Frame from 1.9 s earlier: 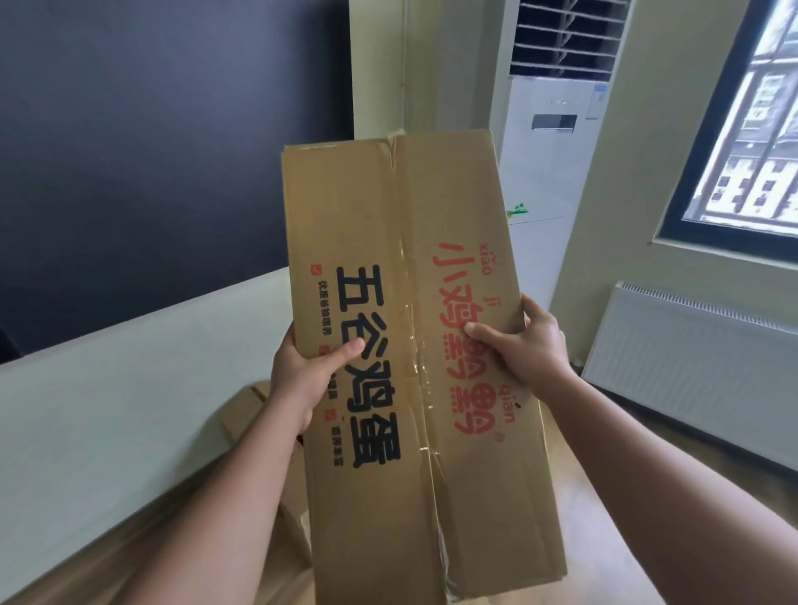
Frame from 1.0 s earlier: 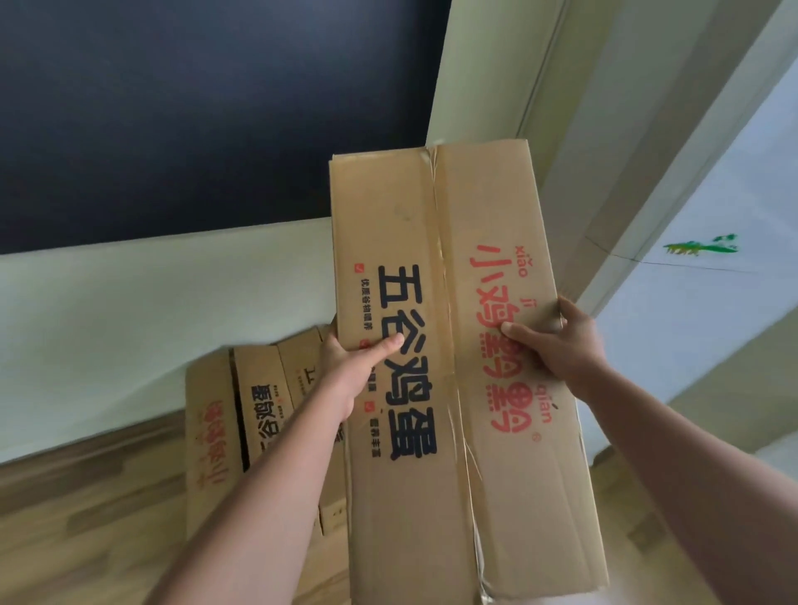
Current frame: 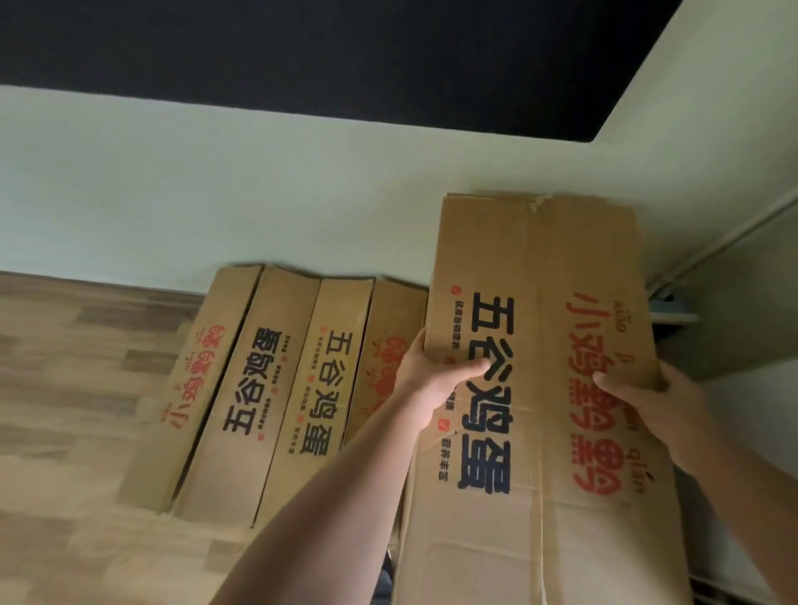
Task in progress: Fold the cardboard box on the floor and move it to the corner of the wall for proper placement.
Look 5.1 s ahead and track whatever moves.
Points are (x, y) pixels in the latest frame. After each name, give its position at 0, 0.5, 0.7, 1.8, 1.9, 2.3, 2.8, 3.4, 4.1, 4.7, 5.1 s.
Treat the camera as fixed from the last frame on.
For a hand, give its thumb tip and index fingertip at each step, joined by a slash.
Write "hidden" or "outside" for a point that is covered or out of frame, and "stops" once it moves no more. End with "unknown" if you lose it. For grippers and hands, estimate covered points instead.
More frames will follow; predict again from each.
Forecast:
brown printed cardboard egg box: (542, 399) (534, 373) (531, 367) (521, 434) (521, 434) hidden hidden hidden hidden hidden hidden
left hand: (492, 368)/(453, 339) (485, 343)/(449, 324) (483, 342)/(447, 320) (174, 339)/(135, 298) outside unknown
right hand: (589, 380)/(618, 366) (578, 350)/(603, 337) (570, 344)/(598, 331) (339, 331)/(384, 278) (210, 341)/(273, 274) unknown

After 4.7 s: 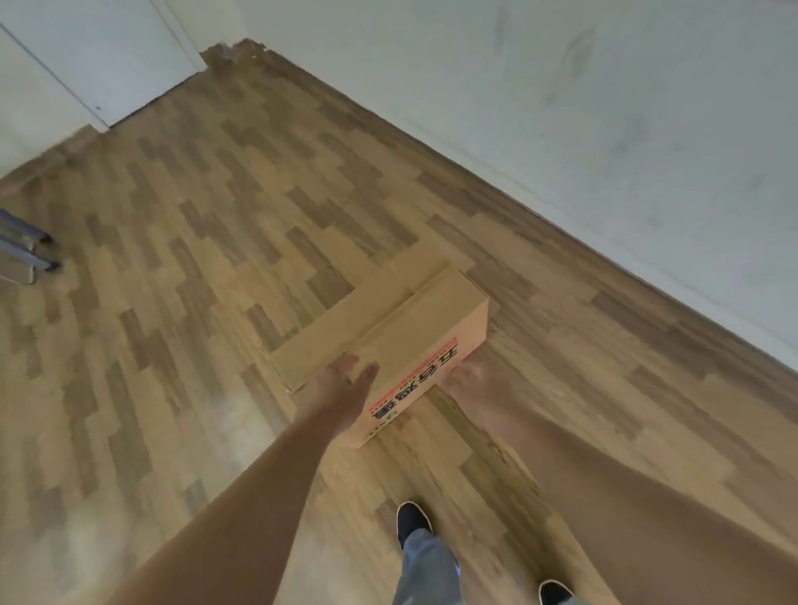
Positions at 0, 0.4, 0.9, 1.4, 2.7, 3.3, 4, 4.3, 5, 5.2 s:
brown printed cardboard egg box: (387, 343) (387, 343) (396, 335) (446, 345) (407, 386) (457, 367) (463, 390) (468, 390) (488, 365) (520, 345)
left hand: (375, 360)/(360, 359) (393, 318)/(380, 316) (401, 309)/(390, 321) (391, 290)/(395, 302) (441, 377)/(402, 356) (401, 329)/(391, 320) (449, 366)/(423, 348) (443, 379)/(402, 348) (452, 352)/(436, 328) (471, 334)/(457, 297)
right hand: (435, 371)/(450, 369) (427, 337)/(443, 343) (424, 342)/(434, 352) (444, 328)/(457, 318) (469, 414)/(471, 431) (418, 356)/(415, 349) (458, 373)/(481, 348) (474, 374)/(518, 344) (511, 349)/(537, 342) (548, 345)/(584, 336)

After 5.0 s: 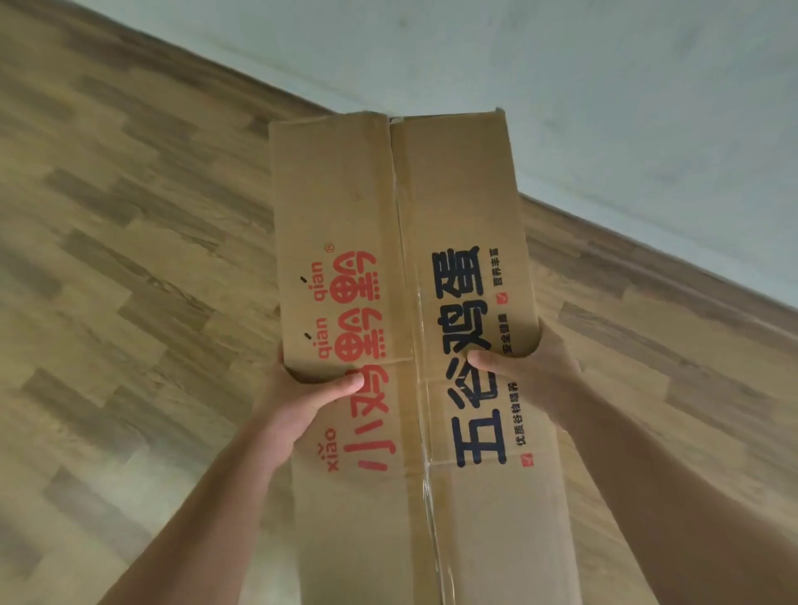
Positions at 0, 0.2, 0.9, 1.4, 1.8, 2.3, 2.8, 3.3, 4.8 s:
brown printed cardboard egg box: (418, 362) (492, 338) hidden hidden hidden hidden hidden hidden hidden
left hand: (367, 391)/(328, 350) (407, 387)/(350, 301) unknown
right hand: (466, 355)/(497, 326) (572, 361)/(623, 316) unknown

